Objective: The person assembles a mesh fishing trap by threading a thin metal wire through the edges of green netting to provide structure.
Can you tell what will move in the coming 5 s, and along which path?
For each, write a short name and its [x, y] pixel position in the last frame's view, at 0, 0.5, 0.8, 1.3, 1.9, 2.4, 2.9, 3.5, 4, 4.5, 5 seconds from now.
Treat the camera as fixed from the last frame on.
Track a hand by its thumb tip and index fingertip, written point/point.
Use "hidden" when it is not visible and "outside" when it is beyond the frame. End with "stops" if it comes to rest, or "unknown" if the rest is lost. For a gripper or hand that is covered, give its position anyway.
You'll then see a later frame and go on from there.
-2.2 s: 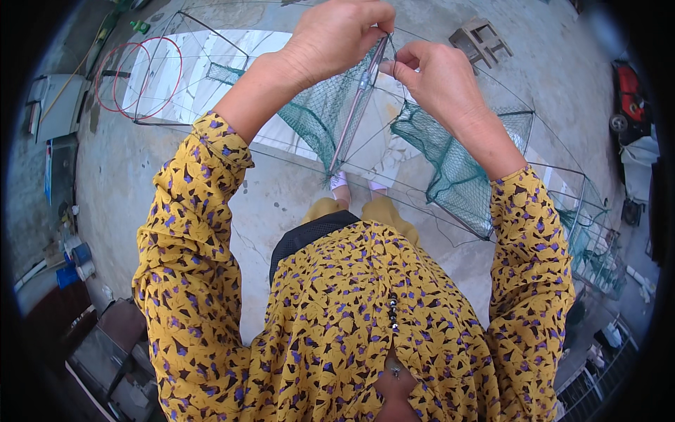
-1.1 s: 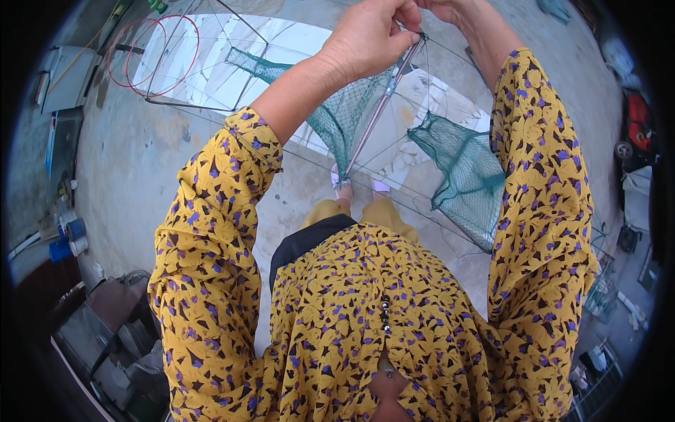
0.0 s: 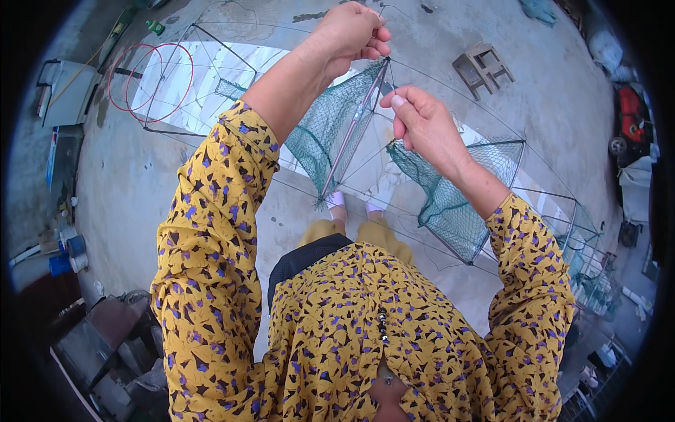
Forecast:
thin dark green tie cord: [389, 65] [380, 44] [391, 17] [430, 73] [399, 88] [366, 42] [378, 66] stops
green mesh net funnel: [456, 198] [456, 198] [456, 198] [456, 198] [456, 198] [456, 198] [456, 198] [435, 197] [429, 196] [420, 204] [435, 197]
thin green lacing cord: hidden hidden hidden hidden hidden hidden hidden [362, 178] [368, 171] [388, 148] [395, 150]
left hand: [379, 20]/[382, 26] [377, 8]/[378, 12] [394, 21]/[391, 19] [397, 63]/[400, 63] [390, 85]/[392, 79] [332, 15]/[333, 16] [282, 11]/[292, 12] [380, 160]/[385, 154] [385, 154]/[385, 150] [374, 151]/[370, 147] [378, 153]/[380, 151]
right hand: [392, 106]/[385, 109] [408, 89]/[401, 86] [390, 38]/[386, 34] [447, 31]/[444, 27] [398, 97]/[403, 82] [390, 107]/[389, 106] [397, 113]/[386, 113] [394, 126]/[397, 126] [384, 128]/[391, 128] [410, 152]/[404, 134] [403, 124]/[403, 122]

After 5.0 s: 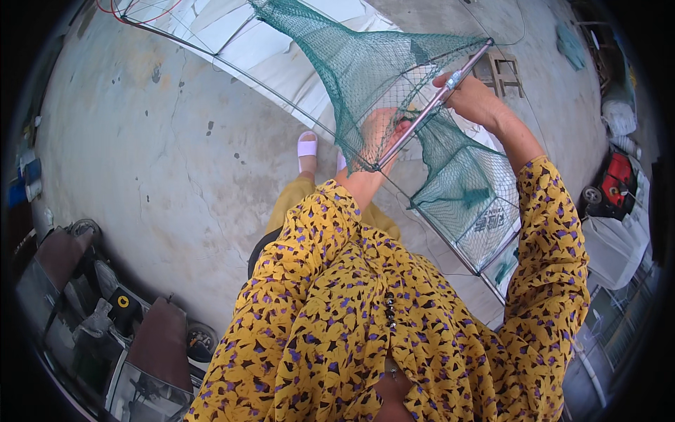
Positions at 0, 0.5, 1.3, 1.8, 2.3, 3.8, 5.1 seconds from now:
green mesh net funnel: [459, 177] [475, 182] [462, 192] [455, 192] stops
thin green lacing cord: [420, 114] [433, 105] [433, 114] [435, 125] [441, 123] [411, 131] [410, 131]
left hand: [395, 111]/[397, 110] [415, 120]/[409, 116] [407, 134]/[401, 131] [398, 131]/[393, 127] [402, 130]/[397, 129] [408, 136]/[404, 133] [406, 138]/[402, 134]
right hand: [443, 90]/[438, 89] [437, 96]/[438, 87] [442, 92]/[445, 87] [473, 120]/[478, 123] [468, 108]/[467, 108] [430, 125]/[415, 116] [419, 135]/[412, 123]

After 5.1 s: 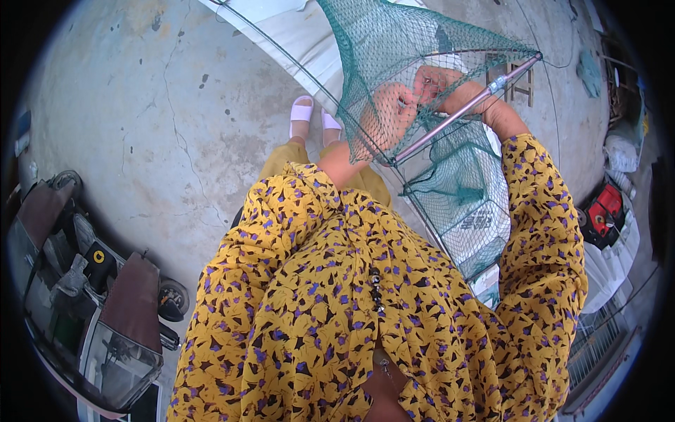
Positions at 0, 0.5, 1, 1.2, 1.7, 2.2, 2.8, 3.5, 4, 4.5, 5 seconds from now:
thin green lacing cord: [419, 101] [401, 93] [408, 74] [414, 70] [433, 80] [419, 87] [420, 91] [419, 93] [425, 82] [432, 86] [437, 83]
left hand: [413, 108]/[410, 104] [387, 79]/[382, 77] [421, 87]/[415, 81] [416, 87]/[414, 83] [415, 85]/[413, 86] [414, 86]/[412, 88] [414, 87]/[411, 92] [412, 89]/[407, 91] [405, 88]/[401, 87] [406, 92]/[418, 74] [410, 85]/[422, 84]
right hand: [427, 108]/[421, 94] [414, 91]/[410, 84] [390, 51]/[393, 54] [412, 45]/[409, 48] [452, 77]/[462, 75] [421, 82]/[426, 83] [415, 73]/[410, 76] [413, 77]/[411, 83] [444, 71]/[442, 66] [448, 59]/[441, 65] [473, 70]/[459, 69]

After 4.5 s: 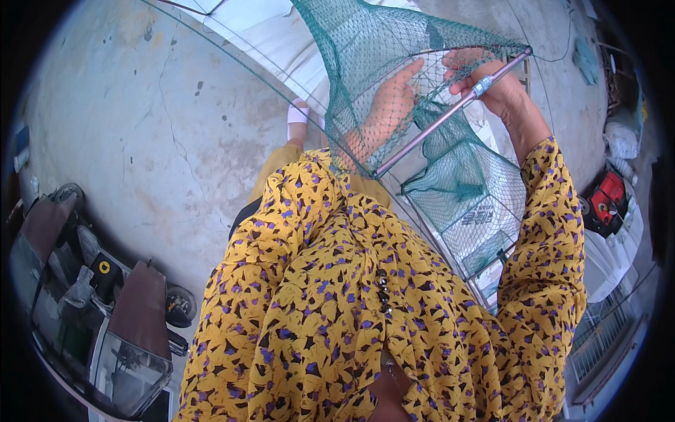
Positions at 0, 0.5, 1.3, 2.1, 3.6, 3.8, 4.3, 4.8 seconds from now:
thin green lacing cord: [435, 84] [440, 81] [450, 91] [417, 93] [418, 107] [415, 98] stops
left hand: [407, 91]/[418, 72] [411, 83]/[423, 81] [412, 94]/[408, 82] [398, 98]/[404, 103] [412, 104]/[412, 103] [411, 101]/[410, 97] [414, 107]/[416, 102] [408, 100]/[408, 98]
right hand: [450, 57]/[443, 63] [478, 68]/[464, 68] [495, 86]/[495, 85] [429, 85]/[431, 83] [423, 100]/[420, 85] [421, 102]/[415, 85] [425, 96]/[417, 81] [430, 94]/[422, 82]

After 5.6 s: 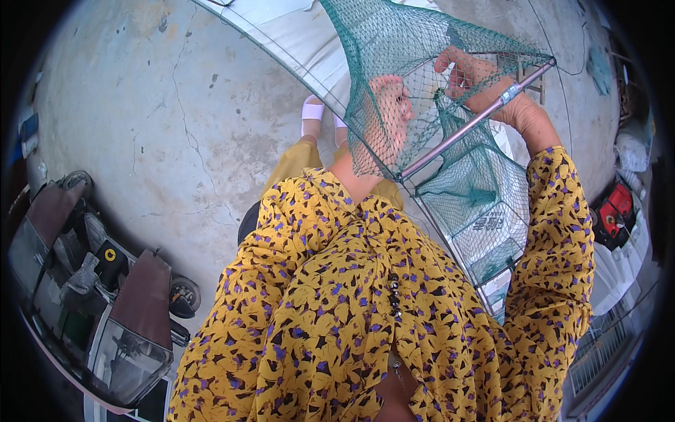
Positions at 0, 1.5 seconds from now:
thin green lacing cord: [427, 92] [441, 77]
left hand: [397, 86]/[399, 81] [447, 84]/[442, 74]
right hand: [453, 89]/[454, 85] [455, 84]/[451, 66]

